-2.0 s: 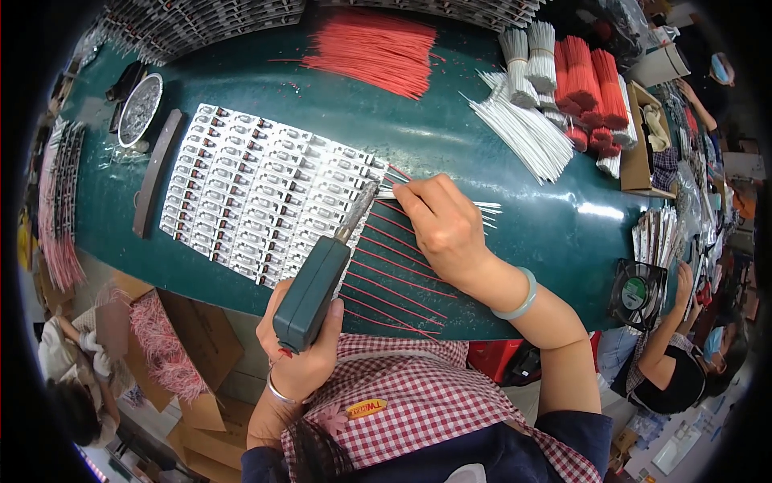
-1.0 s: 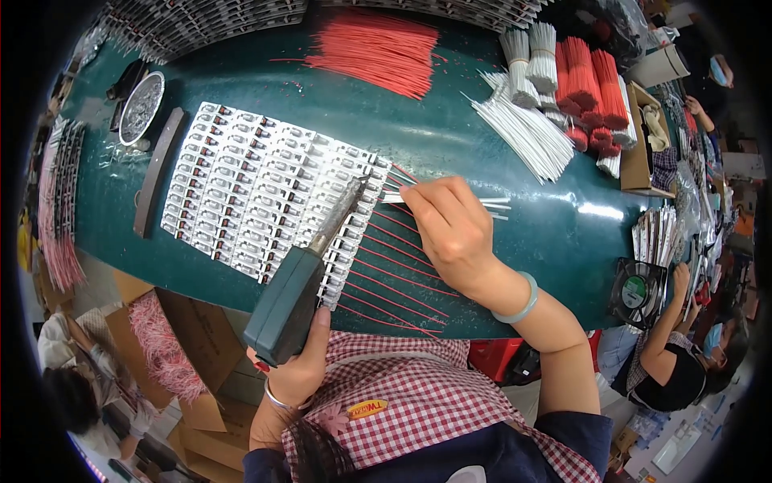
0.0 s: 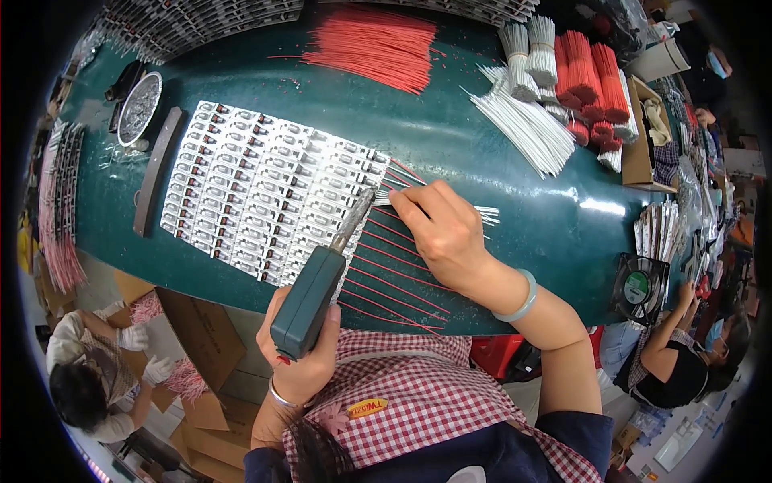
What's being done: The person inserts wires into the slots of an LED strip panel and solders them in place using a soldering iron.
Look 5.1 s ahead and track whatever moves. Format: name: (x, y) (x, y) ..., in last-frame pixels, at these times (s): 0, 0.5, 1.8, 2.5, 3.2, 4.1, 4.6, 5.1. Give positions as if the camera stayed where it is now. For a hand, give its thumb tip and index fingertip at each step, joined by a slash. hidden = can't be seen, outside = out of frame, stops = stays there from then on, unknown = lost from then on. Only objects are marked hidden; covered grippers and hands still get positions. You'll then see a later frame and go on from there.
dark green soldering gun: (314, 291) (304, 298) (314, 307) (298, 319) (311, 315) (315, 314) (291, 319) (297, 324)
bunch of white wires: (437, 206) (437, 208) (432, 218) (430, 228) (429, 229) (430, 228) (430, 228) (424, 236)
left hand: (331, 309)/(319, 291) (325, 315)/(314, 300) (329, 324)/(319, 310) (319, 334)/(306, 315) (326, 333)/(316, 318) (328, 333)/(319, 318) (315, 335)/(297, 311) (319, 338)/(306, 322)
right hand: (413, 216)/(396, 195) (411, 216)/(396, 194) (406, 230)/(393, 206) (408, 236)/(395, 214) (403, 240)/(393, 214) (405, 241)/(395, 214) (404, 240)/(395, 214) (401, 246)/(387, 224)

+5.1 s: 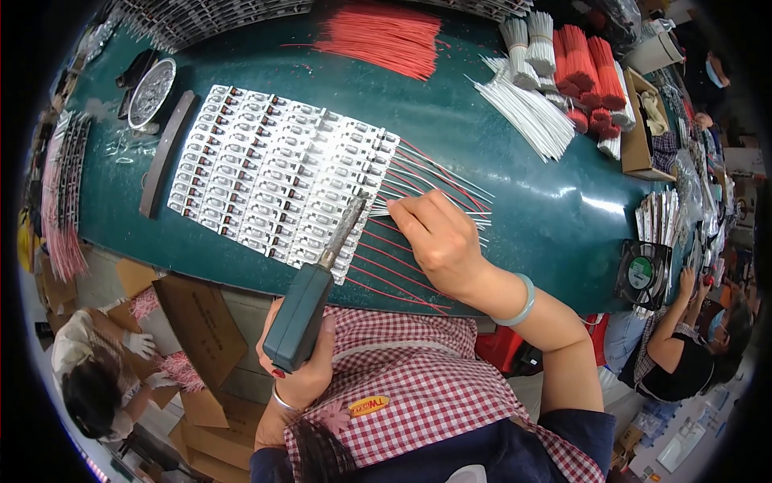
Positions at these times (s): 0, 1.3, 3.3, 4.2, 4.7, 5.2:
dark green soldering gun: (303, 305) (302, 314) (307, 323) (309, 329) (312, 328) (300, 338)
bunch of white wires: (432, 215) (431, 217) (426, 225) (421, 232) (421, 236) (420, 239)
left hand: (324, 321)/(312, 304) (324, 326)/(313, 307) (328, 336)/(316, 320) (327, 340)/(315, 325) (328, 341)/(317, 329) (321, 347)/(308, 331)
right hand: (408, 226)/(395, 202) (406, 227)/(393, 205) (400, 236)/(389, 214) (400, 248)/(385, 226) unknown

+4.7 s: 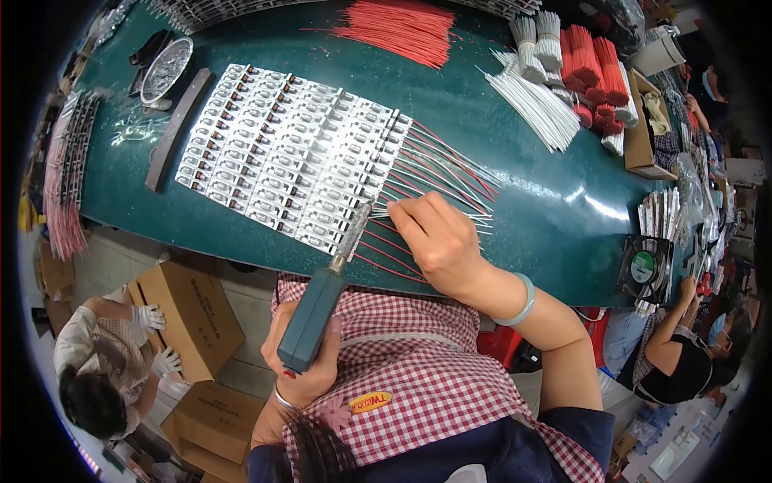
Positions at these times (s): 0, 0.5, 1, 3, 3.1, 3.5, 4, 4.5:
dark green soldering gun: (316, 309) (302, 319) (309, 318) (301, 328) (301, 328) (313, 325) (300, 333) (300, 335)
bunch of white wires: (430, 217) (430, 220) (426, 225) (421, 236) (421, 236) (421, 236) (421, 236) (415, 245)
left hand: (332, 323)/(321, 310) (324, 330)/(312, 312) (327, 330)/(316, 315) (322, 340)/(311, 329) (321, 341)/(310, 330) (328, 337)/(318, 327) (320, 344)/(310, 330) (318, 346)/(307, 330)

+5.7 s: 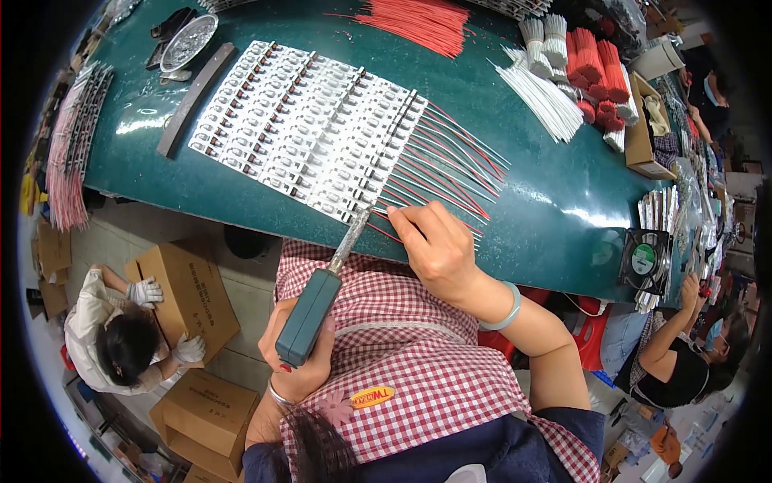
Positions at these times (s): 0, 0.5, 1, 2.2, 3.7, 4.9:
dark green soldering gun: (312, 307) (302, 315) (298, 318) (309, 320) (190, 139) (232, 267)
single white wire: hidden hidden hidden hidden (521, 84) (454, 177)
left hand: (327, 321)/(318, 308) (323, 327)/(313, 312) (319, 330)/(308, 313) (323, 330)/(313, 316) (222, 152)/(219, 145) (263, 302)/(256, 264)
right hand: (405, 232)/(397, 209) (404, 232)/(397, 209) (400, 237)/(392, 218) (400, 235)/(390, 221) (508, 96)/(511, 89) (448, 169)/(448, 161)

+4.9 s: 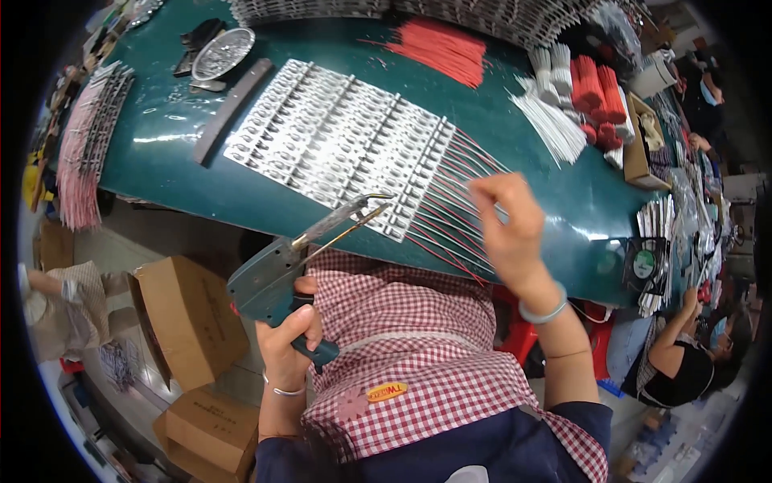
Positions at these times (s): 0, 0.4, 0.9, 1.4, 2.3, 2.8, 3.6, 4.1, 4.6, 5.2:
dark green soldering gun: (273, 277) (301, 322) (324, 331) (314, 333) (271, 284) (273, 273) (285, 254) (275, 262) (253, 276) (269, 312)
single white wire: (485, 198) (451, 259) (448, 258) (448, 258) (449, 267) (449, 267) (449, 267) (449, 267) (449, 267) hidden
bunch of red wires: hidden hidden hidden hidden hidden (446, 56) (459, 62) (496, 42) (488, 88) (410, 228)
left hand: (305, 311)/(296, 275) (333, 342)/(314, 314) (344, 345)/(335, 331) (339, 344)/(329, 329) (308, 300)/(287, 274) (305, 286)/(278, 258) (314, 271)/(296, 246) (309, 276)/(291, 253) (296, 284)/(276, 258) (298, 328)/(275, 297)
right hand: (478, 191)/(479, 184) (416, 253)/(420, 250) (413, 251)/(416, 247) (413, 250)/(416, 247) (502, 123)/(503, 116) (430, 70)/(430, 61) (446, 63)/(444, 58) (465, 63)/(462, 64) (455, 114)/(451, 114) (386, 242)/(371, 219)

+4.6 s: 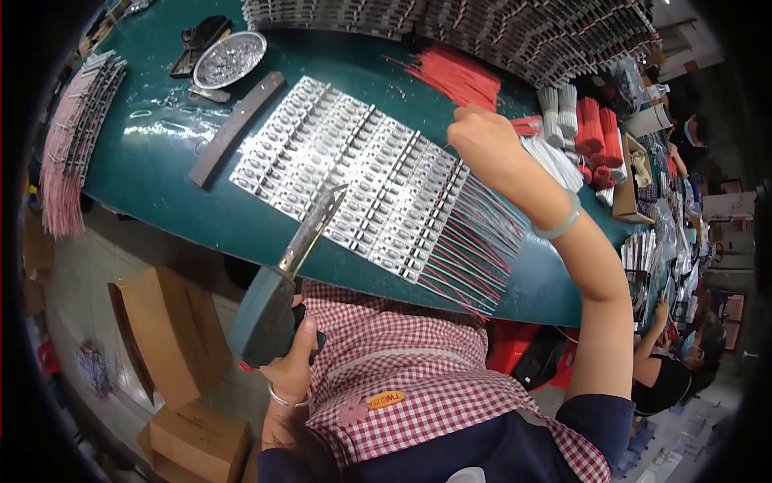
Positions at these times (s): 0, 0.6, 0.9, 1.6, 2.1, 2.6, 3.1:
dark green soldering gun: (267, 309) (278, 339) (292, 352) (303, 347) (307, 343) (298, 346) (305, 343)
bunch of red wires: (501, 126) (422, 264) stops
left hand: (311, 317)/(290, 291) (307, 354)/(284, 325) (316, 359)/(302, 341) (323, 358)/(314, 343) stops
right hand: (466, 149)/(461, 148) (396, 275)/(384, 255) stops

